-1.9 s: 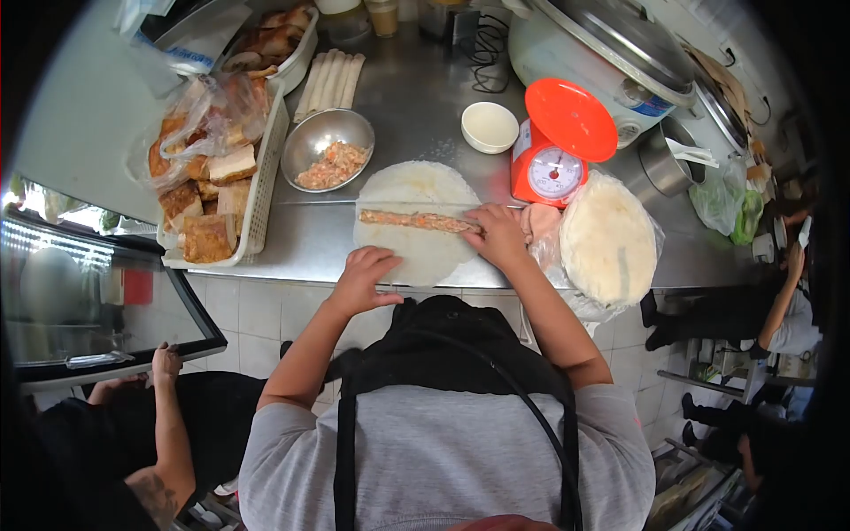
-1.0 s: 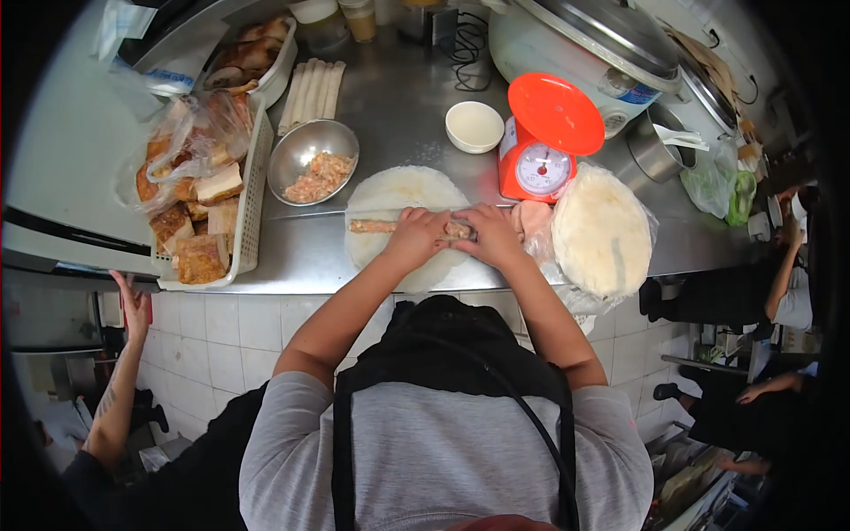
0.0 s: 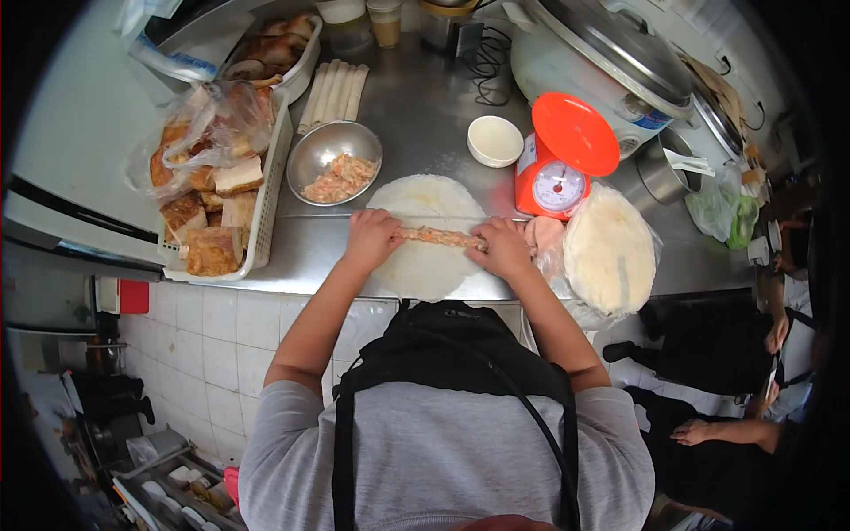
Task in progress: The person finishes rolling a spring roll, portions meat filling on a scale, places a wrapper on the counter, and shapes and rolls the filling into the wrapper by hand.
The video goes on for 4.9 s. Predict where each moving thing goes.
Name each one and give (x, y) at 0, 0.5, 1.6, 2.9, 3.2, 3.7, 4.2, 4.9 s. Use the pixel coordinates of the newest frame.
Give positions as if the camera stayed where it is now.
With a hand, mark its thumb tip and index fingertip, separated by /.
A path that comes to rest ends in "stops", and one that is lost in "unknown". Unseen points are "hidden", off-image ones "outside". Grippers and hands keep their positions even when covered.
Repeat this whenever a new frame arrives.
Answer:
spring roll (wrapper with meat filling): (429, 236) (425, 236) (421, 235) (425, 235) (424, 215) (421, 217) (433, 211) (435, 219)
left hand: (399, 240)/(399, 226) (419, 245)/(424, 227) (396, 243)/(399, 228) (403, 249)/(406, 238) (405, 207)/(398, 204) (406, 209)/(399, 202) (403, 200)/(404, 193) (415, 193)/(406, 189)
right hand: (470, 250)/(474, 235) (443, 254)/(443, 234) (437, 249)/(441, 234) (454, 252)/(450, 241) (445, 206)/(451, 194) (425, 237)/(430, 227) (404, 234)/(405, 223) (375, 243)/(381, 226)

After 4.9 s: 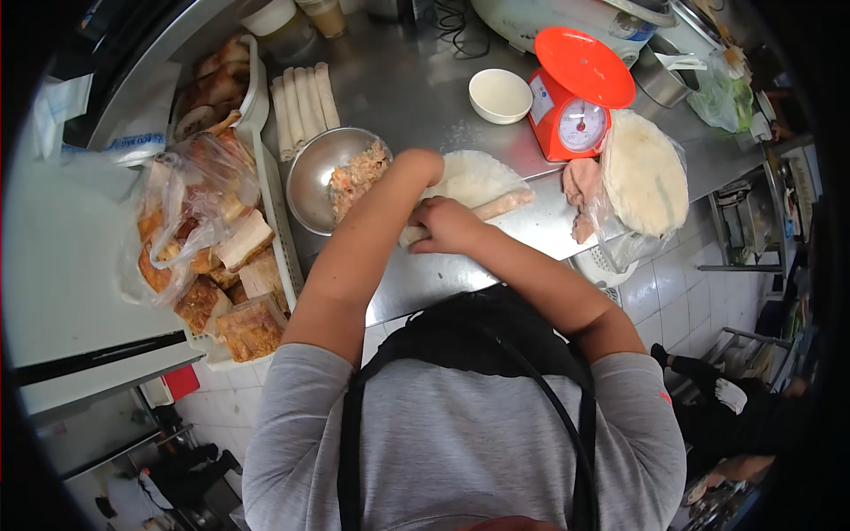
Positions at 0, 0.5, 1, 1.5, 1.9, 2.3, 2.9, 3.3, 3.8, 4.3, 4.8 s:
left hand: (437, 178)/(424, 176) (459, 181)/(434, 170) (458, 179)/(431, 177) (455, 177)/(428, 176) (454, 176)/(428, 175) (456, 176)/(428, 176) (453, 171)/(429, 175) (432, 241)/(433, 220) (431, 244)/(425, 229) (444, 230)/(440, 213) (428, 223)/(422, 212)
right hand: (420, 248)/(419, 227) (418, 250)/(417, 231) (467, 237)/(467, 218) (503, 220)/(499, 202) (511, 217)/(508, 201) (484, 228)/(479, 213) (450, 236)/(444, 222) (442, 239)/(438, 224) (510, 211)/(507, 201) (451, 224)/(449, 214) (506, 189)/(501, 175)

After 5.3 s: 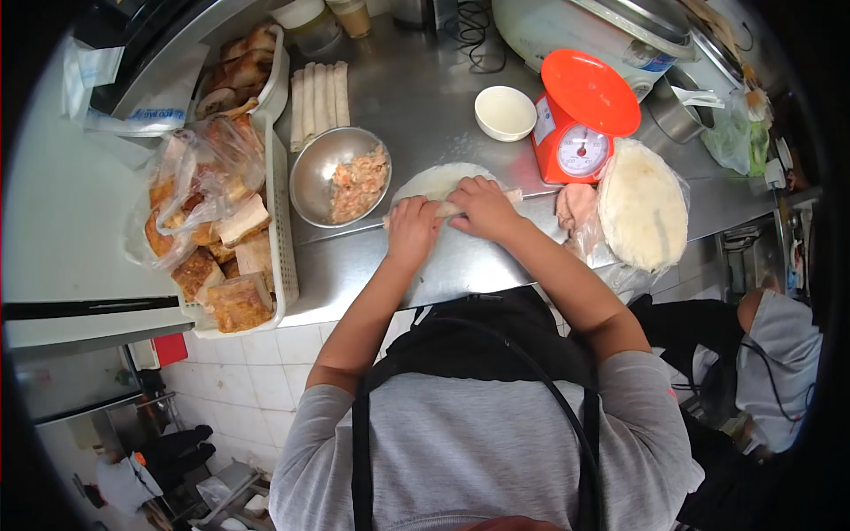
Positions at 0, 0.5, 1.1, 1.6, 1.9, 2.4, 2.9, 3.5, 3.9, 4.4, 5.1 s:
spring roll (wrapper with meat filling): (448, 203) (451, 196) (448, 192) (449, 194) (453, 225) (457, 229) (457, 228) (459, 227) (458, 228) (444, 229) (441, 230)
left hand: (439, 222)/(439, 206) (428, 204)/(425, 197) (439, 206)/(437, 193) (438, 205)/(436, 196) (440, 236)/(440, 224) (454, 248)/(455, 225) (453, 248)/(455, 226) (453, 246)/(456, 223) (451, 246)/(454, 223) (424, 248)/(413, 228) (421, 247)/(411, 229)
right hand: (459, 218)/(452, 201) (474, 192)/(471, 186) (464, 199)/(454, 187) (464, 199)/(454, 190) (471, 230)/(460, 219) (489, 172)/(481, 140) (517, 181)/(495, 178) (495, 197)/(469, 202) (520, 159)/(497, 137) (478, 228)/(461, 196) (481, 235)/(456, 198)

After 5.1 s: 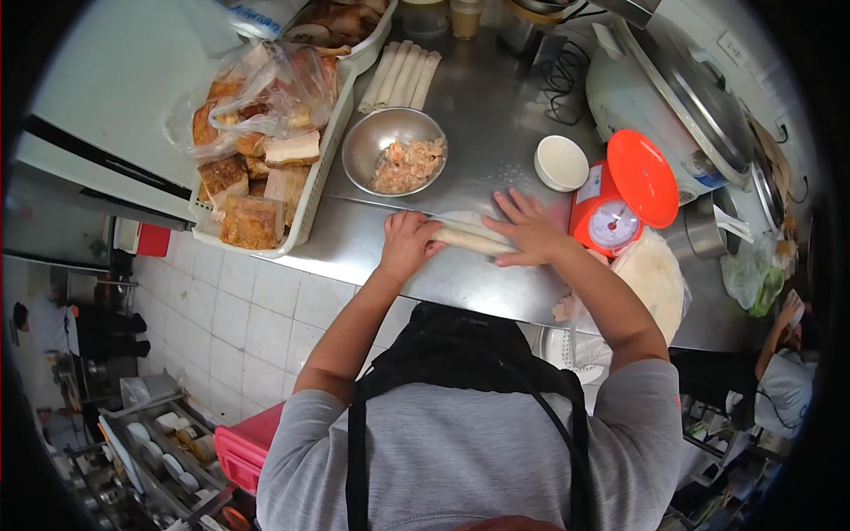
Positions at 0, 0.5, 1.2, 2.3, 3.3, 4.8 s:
spring roll (wrapper with meat filling): (464, 239) (464, 241) (444, 237) (477, 235) (480, 215) (528, 222)
left hand: (440, 247)/(438, 226) (419, 242)/(413, 221) (418, 242)/(411, 222) (455, 236)/(455, 223) (473, 223)/(475, 210) (542, 240)/(547, 217)
right hand: (497, 259)/(489, 217) (492, 218)/(498, 190) (445, 258)/(423, 222) (496, 243)/(497, 232) (488, 220)/(484, 211) (530, 260)/(562, 220)

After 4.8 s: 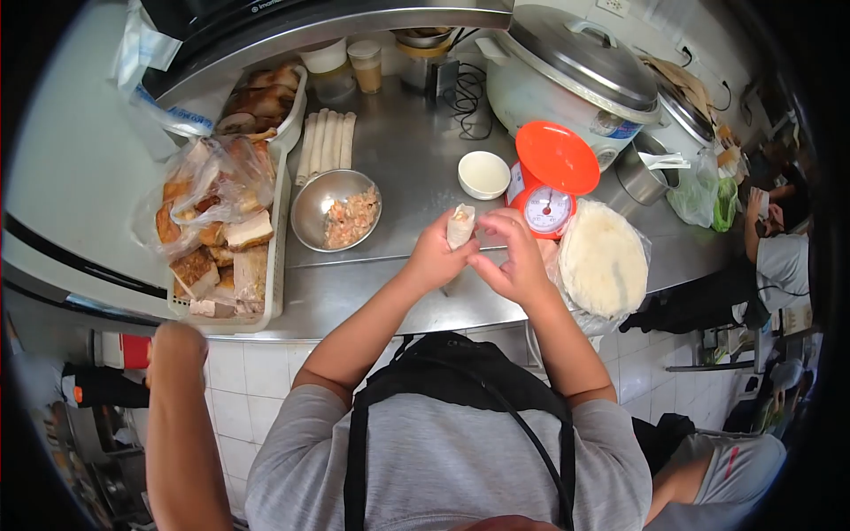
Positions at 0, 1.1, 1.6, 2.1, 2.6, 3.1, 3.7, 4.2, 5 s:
spring roll (wrapper with meat filling): (460, 231) (483, 240) (491, 237) (486, 229) (487, 231) (483, 232) (480, 238) (459, 205) (477, 226)
left hand: (476, 242)/(475, 222) (508, 244)/(507, 237) (507, 243)/(505, 230) (497, 227)/(494, 212) (499, 231)/(496, 214) (505, 233)/(505, 222) (509, 230)/(506, 227) (368, 167)/(396, 163) (496, 236)/(491, 222)
right hand: (468, 260)/(480, 217) (504, 265)/(503, 226) (509, 235)/(513, 228) (495, 221)/(496, 216) (495, 228)/(501, 218) (491, 266)/(499, 223) (493, 272)/(500, 210) (515, 234)/(510, 212) (494, 259)/(499, 204)

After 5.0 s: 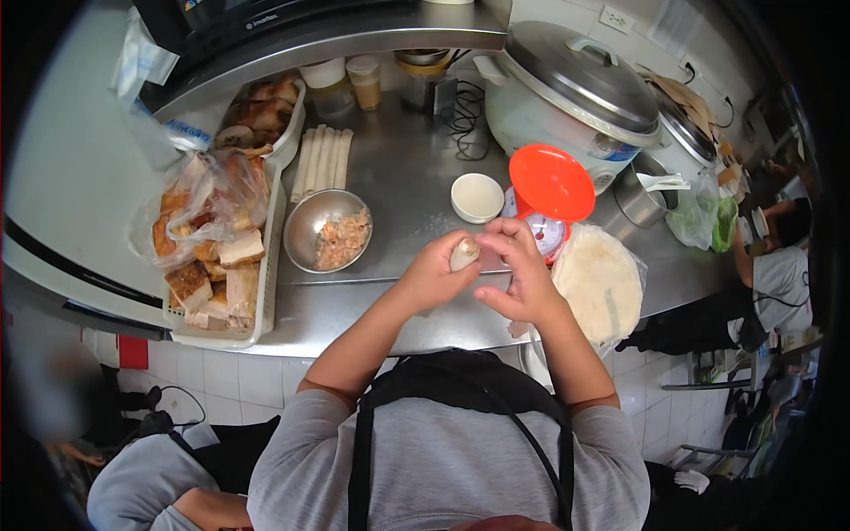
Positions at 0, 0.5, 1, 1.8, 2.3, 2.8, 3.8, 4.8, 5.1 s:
spring roll (wrapper with meat filling): (464, 255) (460, 259) (455, 279) (365, 151) (342, 159) stops
steel bowl of meat filling: (327, 231) (327, 231) (327, 231) (327, 231) (327, 231) (327, 231) (359, 256) (428, 259) (439, 259)
left hand: (480, 267)/(476, 253) (484, 269)/(480, 264) (472, 244)/(469, 243) (294, 329)/(299, 321) (299, 323)/(306, 315) (300, 312)/(309, 304) (335, 285)/(323, 261) (401, 282)/(400, 263) (412, 284)/(405, 259)
right hand: (475, 293)/(481, 239) (480, 313)/(485, 249) (456, 301)/(455, 251) (352, 146)/(353, 139) (334, 170)/(344, 155) (335, 180)/(342, 172) (386, 266)/(376, 256) (442, 251)/(438, 240) (448, 288)/(448, 262)

